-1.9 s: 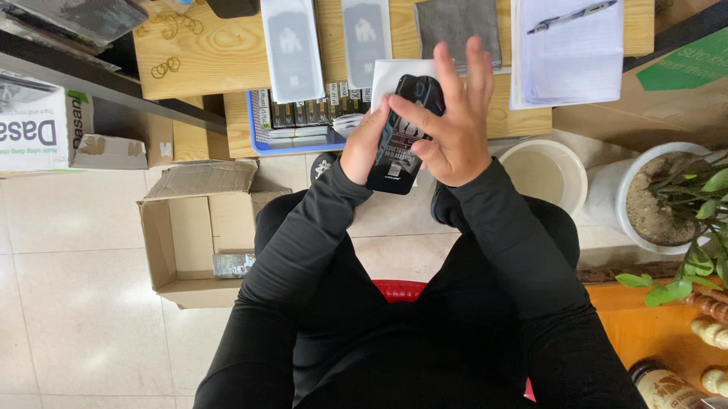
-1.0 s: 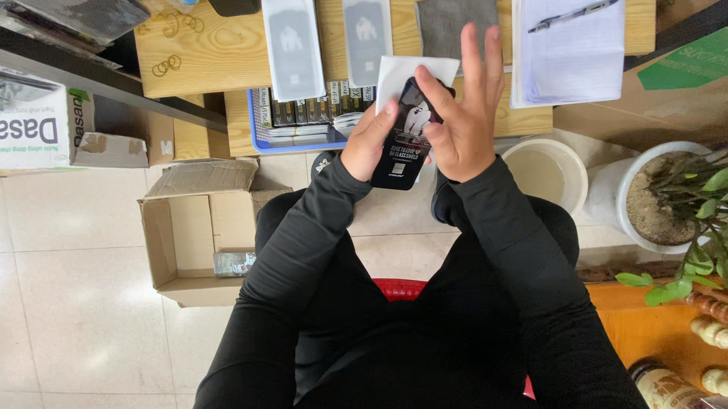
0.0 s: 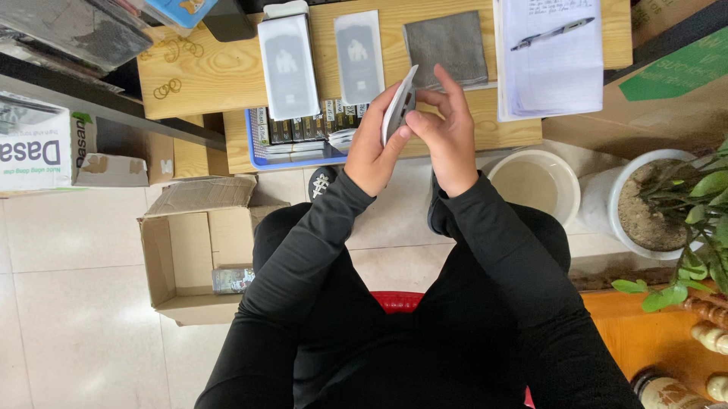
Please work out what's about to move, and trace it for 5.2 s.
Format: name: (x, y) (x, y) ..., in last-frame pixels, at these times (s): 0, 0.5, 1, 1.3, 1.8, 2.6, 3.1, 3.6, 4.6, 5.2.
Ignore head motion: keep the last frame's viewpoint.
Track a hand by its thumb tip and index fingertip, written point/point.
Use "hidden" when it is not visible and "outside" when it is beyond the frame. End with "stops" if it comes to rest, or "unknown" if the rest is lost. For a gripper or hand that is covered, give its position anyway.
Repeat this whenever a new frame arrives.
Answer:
black glass screen protector: (404, 108) (449, 119) (440, 115) (436, 114) (426, 128) (433, 132) (434, 122) (471, 82) (423, 81) (408, 119)
white translucent sleeve: (396, 105) (369, 105) (383, 117) (384, 121) (375, 133) (382, 127) (371, 118) (380, 108) (414, 118) (408, 118)
left hand: (407, 132)/(402, 89) (363, 109)/(377, 109) (377, 108)/(373, 136) (389, 113)/(397, 131) (379, 127)/(383, 148) (375, 126)/(378, 148) (360, 116)/(362, 134) (374, 117)/(377, 109) (412, 124)/(415, 114) (407, 120)/(406, 113)
right hand: (411, 120)/(436, 76) (487, 82)/(445, 63) (489, 80)/(437, 53) (487, 77)/(434, 52) (473, 94)/(419, 70) (482, 101)/(428, 77) (477, 92)/(451, 56) (542, 74)/(536, 41) (454, 96)/(453, 109) (447, 92)/(448, 106)

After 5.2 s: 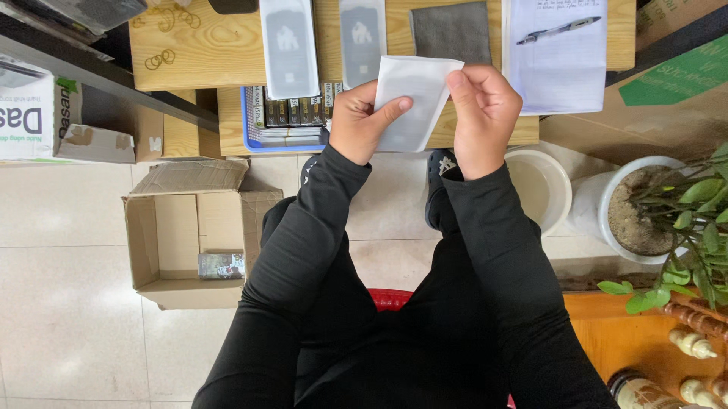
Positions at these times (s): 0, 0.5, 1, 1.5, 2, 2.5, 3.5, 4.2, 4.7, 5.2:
black glass screen protector: (412, 105) (363, 115) (397, 112) (429, 137) (432, 150) (400, 111) (416, 118) (417, 135) (417, 163) (392, 97)
white translucent sleeve: (412, 103) (363, 114) (397, 109) (429, 135) (432, 149) (400, 107) (416, 116) (417, 134) (417, 163) (392, 94)
left hand: (411, 106)/(410, 98) (331, 66)/(343, 86) (395, 101)/(391, 117) (440, 135)/(419, 145) (445, 163)/(431, 161) (414, 102)/(406, 109) (430, 124)/(406, 119) (429, 150)/(411, 135) (428, 174)/(418, 156) (406, 102)/(392, 93)
right hand: (454, 78)/(454, 93) (361, 166)/(364, 164) (404, 119)/(403, 144) (461, 79)/(453, 114) (495, 56)/(474, 86) (435, 97)/(425, 119) (459, 85)/(456, 90) (442, 89)/(452, 97) (434, 102)/(432, 112) (422, 103)/(413, 116)

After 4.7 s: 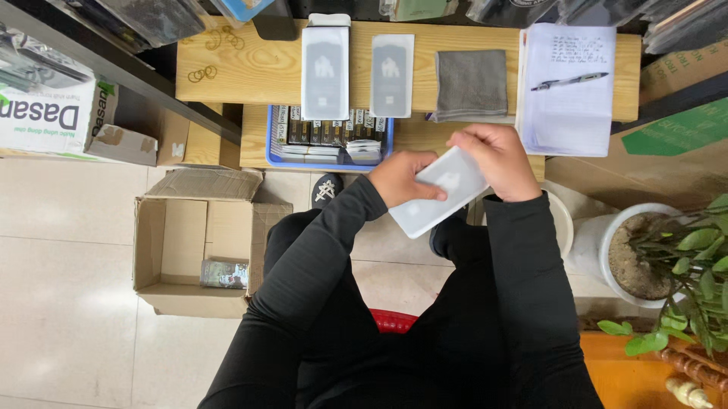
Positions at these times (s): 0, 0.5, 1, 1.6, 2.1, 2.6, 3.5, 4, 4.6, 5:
black glass screen protector: (441, 191) (424, 129) (331, 80) (326, 70) stops
white translucent sleeve: (441, 191) (424, 126) (331, 78) (326, 68) (327, 73) stops
black glass screen protector: (391, 78) (391, 78) (391, 78) (391, 78) (393, 77) (425, 100) (393, 143) (411, 128) (397, 122) (401, 109)
white translucent sleeve: (391, 76) (391, 76) (391, 76) (391, 76) (393, 74) (425, 98) (393, 141) (411, 140) (398, 136) (404, 140)
left hand: (446, 202)/(437, 185) (431, 134)/(417, 125) (323, 88)/(329, 75) (351, 102)/(320, 76) (398, 109)/(397, 131) (420, 149)/(419, 149) (375, 120)/(422, 131) (402, 132)/(429, 133) (392, 113)/(416, 109) (403, 119)/(426, 117)
right hand: (456, 137)/(453, 145) (444, 136)/(433, 148) (410, 158)/(410, 163) (425, 151)/(423, 154) (441, 143)/(437, 147) (432, 136)/(437, 138) (400, 203)/(393, 205) (400, 183)/(402, 176) (394, 185)/(393, 183) (396, 179)/(397, 182)

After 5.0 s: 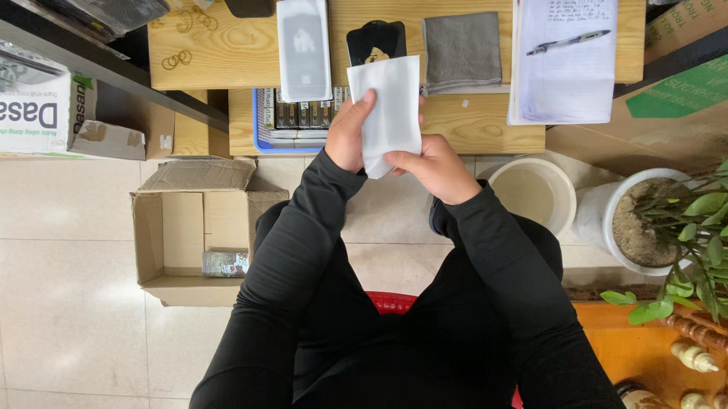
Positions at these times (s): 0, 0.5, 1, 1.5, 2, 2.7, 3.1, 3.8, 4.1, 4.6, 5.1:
black glass screen protector: (382, 82) (445, 135) (544, 98) (457, 123) (424, 155) (389, 127) (378, 114) (382, 132) (397, 145) (365, 115) (395, 154)
white translucent sleeve: (388, 116) (435, 170) (451, 196) (443, 188) (417, 180) (387, 136) (377, 117) (380, 134) (393, 146) (366, 120) (392, 155)
left hand: (381, 92)/(408, 89) (427, 149)/(456, 151) (441, 165)/(478, 171) (415, 127)/(467, 127) (407, 117)/(450, 127) (363, 81)/(410, 86) (346, 71)/(391, 74) (361, 84)/(408, 96) (381, 100)/(423, 124) (330, 73)/(376, 52) (385, 111)/(408, 126)
right hand: (382, 159)/(384, 161) (485, 106)/(434, 81) (625, 70)/(582, 47) (514, 64)/(468, 63) (481, 74)/(442, 67) (411, 109)/(408, 62) (378, 166)/(362, 112) (393, 163)/(368, 116) (421, 133)/(409, 73) (365, 199)/(338, 158) (416, 142)/(398, 86)

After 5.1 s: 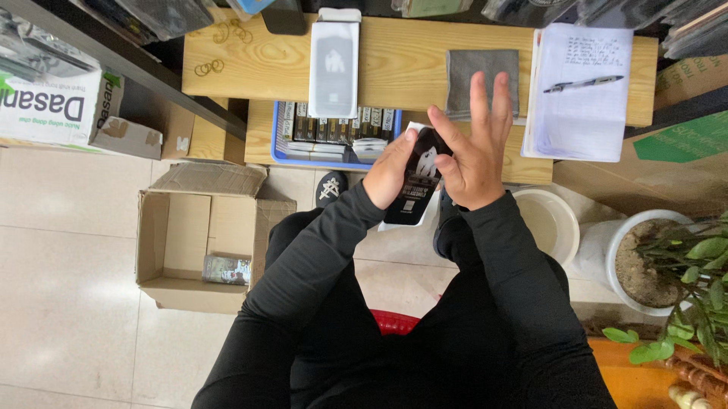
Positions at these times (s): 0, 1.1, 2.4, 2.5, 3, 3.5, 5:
black glass screen protector: (417, 176) (413, 170) (414, 156) (412, 151) (371, 123) (374, 114) (388, 119)
white translucent sleeve: (414, 177) (412, 172) (413, 163) (412, 157) (379, 128) (377, 124) (389, 134)
left hand: (414, 135)/(433, 151) (405, 122)/(441, 109) (386, 114)/(427, 107) (382, 111)/(420, 102) (340, 88)/(373, 67) (330, 86)/(357, 68) (345, 90)/(374, 77)
right hand: (444, 168)/(430, 114) (435, 173)/(413, 124) (457, 153)/(438, 104) (452, 156)/(438, 105) (429, 189)/(399, 146) (417, 216)/(390, 162) (417, 218)/(393, 168)

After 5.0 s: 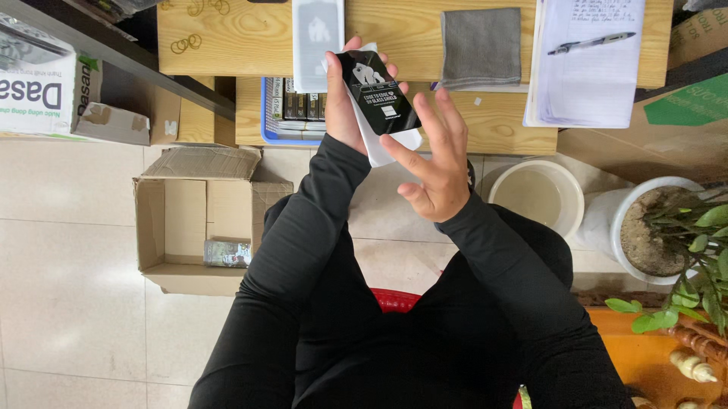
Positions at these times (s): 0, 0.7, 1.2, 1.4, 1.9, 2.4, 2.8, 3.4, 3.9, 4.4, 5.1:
black glass screen protector: (377, 92) (355, 88) (382, 105) (406, 128) (419, 157) (391, 108) (417, 139) (384, 100) (414, 135) (418, 137) (422, 125)
white translucent sleeve: (378, 108) (363, 106) (366, 113) (388, 130) (405, 138) (381, 119) (405, 144) (370, 112) (404, 142) (406, 142) (402, 119)
left hand: (328, 61)/(359, 45) (309, 57)/(349, 44) (362, 61)/(380, 47) (396, 89)/(417, 74) (439, 144)/(442, 85) (364, 75)/(398, 48) (406, 104)/(437, 93) (358, 69)/(391, 43) (401, 105)/(424, 108) (407, 109)/(440, 114) (412, 108)/(430, 74)
right hand: (408, 197)/(381, 145) (428, 174)/(397, 129) (402, 203)/(371, 158) (427, 171)/(392, 129) (465, 132)/(441, 82) (388, 191)/(364, 144) (450, 149)/(423, 90) (377, 211)/(349, 163) (433, 157)/(407, 103) (466, 131)/(460, 65) (458, 109)/(468, 61)

